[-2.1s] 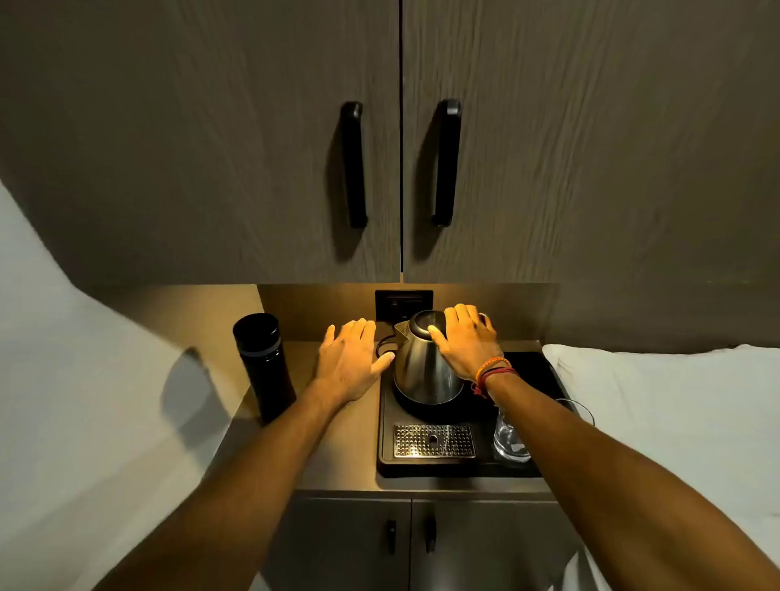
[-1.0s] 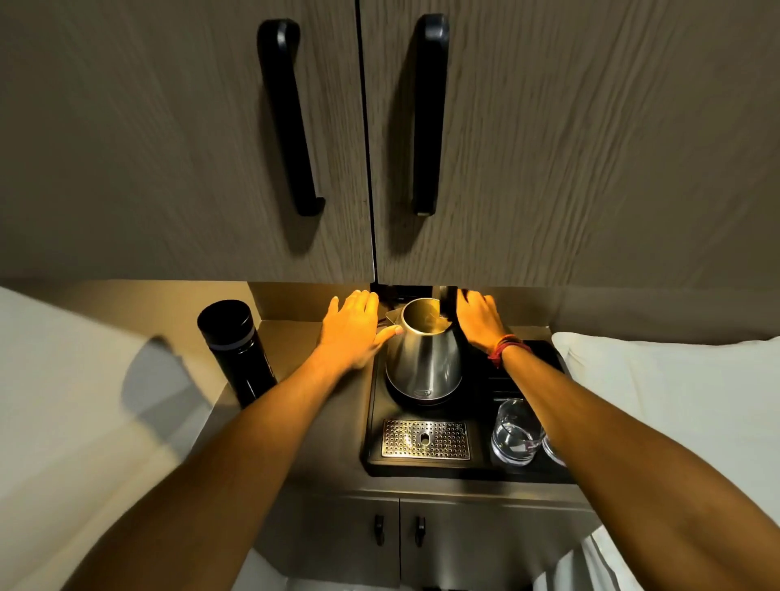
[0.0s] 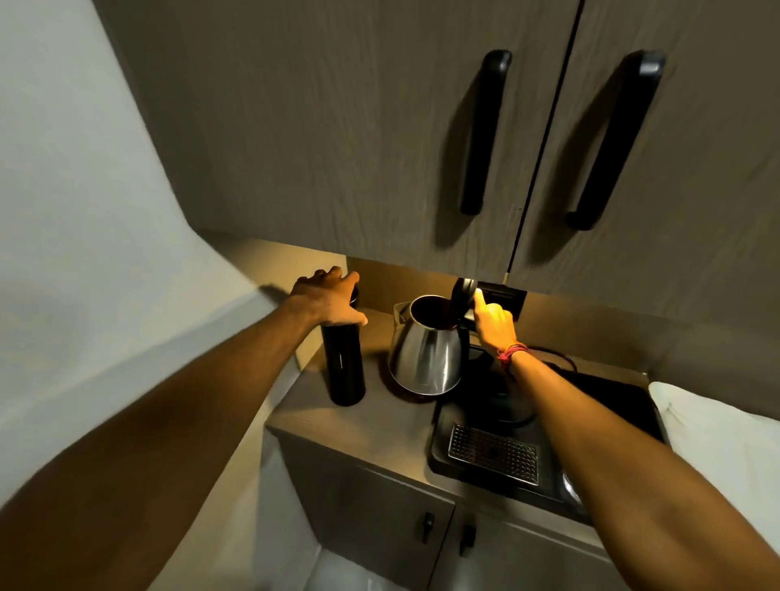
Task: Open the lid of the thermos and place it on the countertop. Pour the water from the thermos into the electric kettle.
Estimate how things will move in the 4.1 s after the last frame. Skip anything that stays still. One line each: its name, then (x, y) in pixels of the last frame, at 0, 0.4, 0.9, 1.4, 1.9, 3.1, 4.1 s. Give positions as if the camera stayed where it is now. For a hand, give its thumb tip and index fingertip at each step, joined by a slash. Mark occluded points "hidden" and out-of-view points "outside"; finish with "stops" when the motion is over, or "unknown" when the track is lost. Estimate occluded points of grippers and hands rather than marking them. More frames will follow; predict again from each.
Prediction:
stainless steel electric kettle: (428, 350) (406, 354) (395, 356) stops
black thermos: (344, 355) (344, 355) (344, 355) (344, 355) (344, 355) (340, 348) (342, 338)
round black thermos lid: (341, 297) (340, 296) (338, 294) (382, 392) (379, 424) stops
left hand: (363, 324)/(352, 284) (354, 312)/(341, 279) (355, 312)/(333, 275) (393, 416)/(382, 375) (386, 401)/(349, 384) (363, 354)/(338, 329) (366, 357)/(342, 318)
right hand: (482, 322)/(486, 318) (463, 321)/(448, 337) (426, 305)/(428, 330) (430, 313)/(438, 294) (431, 315)/(443, 295) (430, 336)/(428, 301) (428, 323)/(436, 303)

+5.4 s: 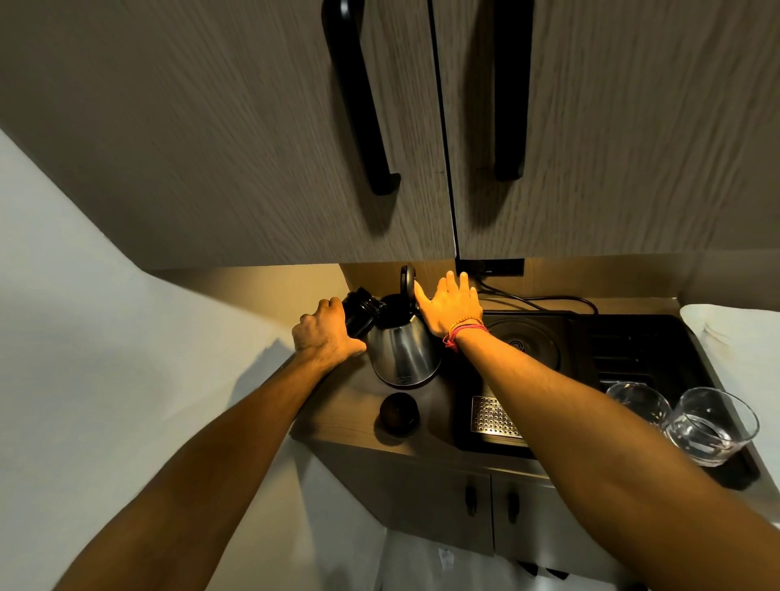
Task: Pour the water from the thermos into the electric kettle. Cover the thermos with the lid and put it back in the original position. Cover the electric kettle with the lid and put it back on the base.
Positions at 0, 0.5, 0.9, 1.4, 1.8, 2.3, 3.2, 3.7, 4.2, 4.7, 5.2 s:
stainless steel electric kettle: (402, 344) (402, 344) (402, 344) (398, 341) (391, 345) (377, 348) (372, 345) (372, 345) (372, 345) (372, 345) (394, 342)
black thermos: (330, 334) (323, 337) (331, 337) (330, 346) (322, 359) (325, 362) (322, 362) (324, 363) (328, 366) (323, 357) (323, 357)
round black thermos lid: (400, 413) (400, 413) (400, 413) (400, 413) (400, 413) (400, 413) (394, 391) (296, 309) (306, 316) stops
left hand: (361, 346)/(333, 312) (360, 346)/(332, 310) (366, 344)/(332, 309) (354, 337)/(321, 322) (345, 352)/(310, 336) (360, 404)/(319, 379) (405, 405)/(382, 364) (309, 317)/(281, 291) (301, 344)/(321, 300) (346, 315)/(347, 266) (402, 354)/(385, 301)
right hand: (419, 295)/(437, 279) (419, 292)/(441, 278) (421, 297)/(435, 280) (401, 298)/(417, 282) (384, 303)/(398, 279) (369, 319)/(375, 292) (402, 386)/(396, 365) (301, 383)/(317, 330) (309, 370)/(325, 337) (352, 347)/(362, 315) (428, 323)/(431, 303)

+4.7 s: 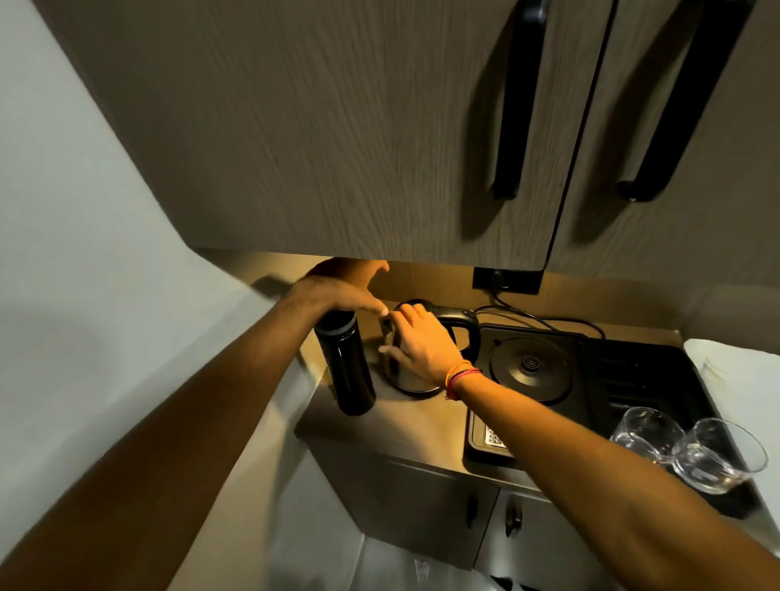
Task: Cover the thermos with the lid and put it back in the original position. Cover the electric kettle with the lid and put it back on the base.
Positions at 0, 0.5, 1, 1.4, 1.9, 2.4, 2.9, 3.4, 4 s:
stainless steel electric kettle: (412, 350) (423, 348) (430, 334) (504, 323) (546, 339) (544, 347) (542, 348) (552, 351) (552, 351)
left hand: (383, 316)/(384, 267) (426, 360)/(410, 306) (441, 345)/(421, 294) (524, 333)/(494, 274) (567, 345)/(543, 275) (572, 355)/(544, 291) (565, 354)/(540, 290) (556, 355)/(536, 295) (548, 377)/(540, 296)
right hand: (381, 348)/(391, 317) (452, 332)/(456, 312) (476, 319)/(485, 318) (553, 304)/(552, 294) (597, 320)/(599, 304) (601, 326)/(602, 310) (591, 328)/(594, 302) (598, 341)/(625, 301) (610, 368)/(623, 304)

